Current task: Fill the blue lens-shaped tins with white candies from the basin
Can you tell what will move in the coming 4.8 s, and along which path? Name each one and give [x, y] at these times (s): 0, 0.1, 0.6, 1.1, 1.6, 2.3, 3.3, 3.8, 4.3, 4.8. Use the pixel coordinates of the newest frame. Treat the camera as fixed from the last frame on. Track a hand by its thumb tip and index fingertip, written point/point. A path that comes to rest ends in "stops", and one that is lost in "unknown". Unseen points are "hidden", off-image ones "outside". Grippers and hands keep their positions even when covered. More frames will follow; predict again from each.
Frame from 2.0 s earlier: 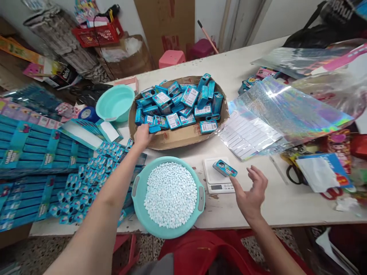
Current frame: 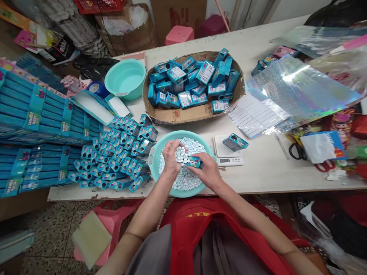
blue candy tin: [193, 162] [194, 161] [194, 161] [194, 160] [195, 159] [198, 159] [192, 160] [192, 158] [194, 159] [249, 163]
left hand: [178, 140]/[178, 145] [179, 138]/[178, 144] [180, 137]/[180, 143] [181, 136]/[183, 145] [183, 138]/[186, 149] [189, 155]/[186, 158] [180, 139]/[177, 142] [181, 137]/[181, 143] [171, 132]/[174, 137] [223, 116]/[219, 128]
right hand: [188, 165]/[190, 157] [188, 164]/[190, 156] [189, 164]/[191, 156] [189, 163]/[191, 155] [188, 163]/[190, 154] [195, 163]/[198, 153] [187, 164]/[189, 156] [188, 163]/[190, 155] [190, 163]/[193, 154] [246, 166]/[251, 159]

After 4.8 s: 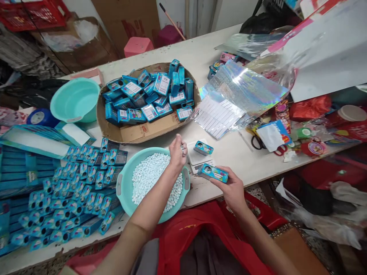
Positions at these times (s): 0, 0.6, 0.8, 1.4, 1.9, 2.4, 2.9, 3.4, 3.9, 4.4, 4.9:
blue candy tin: [204, 148] [204, 148] [204, 148] [204, 148] [125, 151] [125, 155] stops
blue candy tin: [213, 173] [237, 165] [237, 165] [232, 170] [221, 171] [183, 173] [167, 183] [152, 191] [160, 184] [192, 159] [215, 143]
left hand: [179, 133]/[181, 142] [193, 120]/[194, 132] [177, 128]/[179, 140] [191, 151]/[191, 143] [126, 154]/[112, 146] [128, 156]/[123, 152] [150, 170]/[149, 178] [128, 173]/[137, 182] [126, 164]/[136, 176] [148, 156]/[148, 154] [189, 137]/[189, 139]
right hand: [210, 178]/[215, 169] [233, 167]/[239, 162] [233, 167]/[239, 162] [229, 170]/[235, 164] [219, 170]/[225, 164] [182, 178]/[186, 166] [167, 187]/[170, 175] [151, 194]/[153, 183] [159, 189]/[161, 177] [191, 165]/[194, 155] [216, 149]/[214, 144]

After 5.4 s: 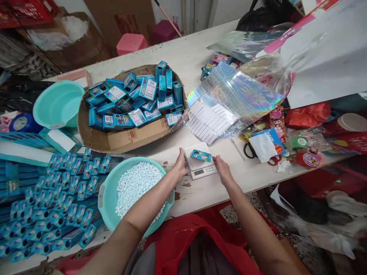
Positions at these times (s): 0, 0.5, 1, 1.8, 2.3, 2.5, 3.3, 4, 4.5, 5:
blue candy tin: [201, 156] [201, 156] [201, 156] [201, 158] [165, 192] [165, 190] [167, 182] [205, 156] stops
blue candy tin: hidden hidden hidden hidden hidden hidden hidden [114, 100] [148, 156] [199, 225]
teal basin of white candies: [136, 196] [135, 199] [155, 193] [162, 192] stops
left hand: [181, 148]/[192, 154] [111, 213]/[104, 208] [130, 213]/[126, 207] [158, 178]/[157, 184] [138, 178]/[142, 188] [132, 176]/[141, 184] [136, 167]/[144, 178] [127, 107]/[118, 89] [147, 161]/[144, 152] [163, 176]/[156, 170]
right hand: [218, 154]/[211, 158] [165, 194]/[169, 187] [179, 198]/[183, 192] [199, 160]/[206, 153] [161, 197]/[164, 188] [161, 195]/[164, 187] [165, 189]/[168, 181] [205, 159]/[216, 151] [166, 181]/[171, 163] [193, 234]/[196, 200]

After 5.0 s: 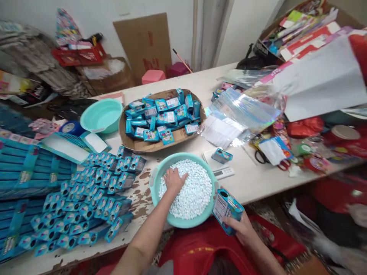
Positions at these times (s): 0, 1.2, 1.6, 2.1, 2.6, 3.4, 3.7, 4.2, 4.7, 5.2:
blue candy tin: [228, 210] [197, 186] [194, 182] [193, 180] [191, 179] [201, 181] [213, 178] [202, 177] [197, 181] [195, 179]
left hand: [186, 174]/[177, 170] [179, 172]/[181, 177] [179, 165]/[180, 171] [176, 163]/[178, 169] [177, 161]/[181, 168] [172, 162]/[177, 166] [194, 168]/[190, 166] [184, 171]/[185, 176] [178, 164]/[179, 170] [180, 162]/[182, 169]
right hand: [224, 216]/[221, 191] [198, 193]/[196, 184] [192, 188]/[191, 178] [191, 186]/[190, 177] [190, 189]/[188, 176] [201, 189]/[200, 176] [214, 186]/[213, 173] [202, 182]/[202, 173] [195, 185]/[192, 176] [194, 185]/[192, 176]

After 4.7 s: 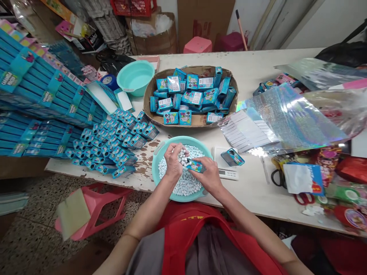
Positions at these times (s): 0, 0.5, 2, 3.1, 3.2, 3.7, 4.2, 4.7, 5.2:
blue candy tin: [233, 157] [233, 157] [233, 157] [226, 164] [219, 163] [205, 164] [138, 143] [140, 150] [138, 151]
blue candy tin: [194, 166] [194, 164] [195, 166] [251, 191] [251, 191] [251, 191] [251, 191] [237, 165] [232, 156]
left hand: [181, 143]/[180, 148] [184, 142]/[183, 149] [192, 161]/[190, 158] [233, 171]/[230, 160] [221, 161]/[218, 155] [185, 151]/[189, 150] [145, 145]/[136, 141] [154, 150]/[150, 145] [180, 156]/[180, 154]
right hand: [190, 167]/[191, 160] [189, 167]/[191, 160] [193, 171]/[195, 162] [235, 174]/[239, 164] [223, 172]/[225, 166] [204, 171]/[208, 164] [240, 182]/[257, 174] [235, 165]/[240, 163] [261, 175]/[261, 172]

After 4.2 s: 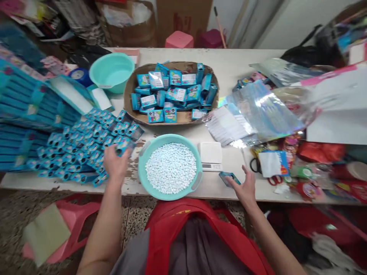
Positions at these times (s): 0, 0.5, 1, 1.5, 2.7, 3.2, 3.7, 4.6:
blue candy tin: [122, 145] [125, 152] [123, 154] stops
blue candy tin: [230, 179] [222, 159] [218, 151] [218, 151] [176, 161] [138, 142] [133, 143] [133, 143]
blue candy tin: [170, 115] [170, 115] [170, 115] [170, 115] [170, 115] [170, 115] [169, 110] [195, 167]
left hand: [130, 148]/[119, 144] [141, 152]/[136, 146] [168, 156]/[168, 154] [184, 161]/[184, 159] [167, 162]/[169, 160] [137, 147]/[133, 142] [145, 153]/[147, 149] [168, 152]/[174, 157]
right hand: [226, 176]/[240, 166] [220, 160]/[225, 157] [243, 166]/[243, 164] [232, 165]/[235, 162] [174, 165]/[175, 158] [170, 115]/[177, 107] [164, 110]/[170, 109] [198, 153]/[177, 159]

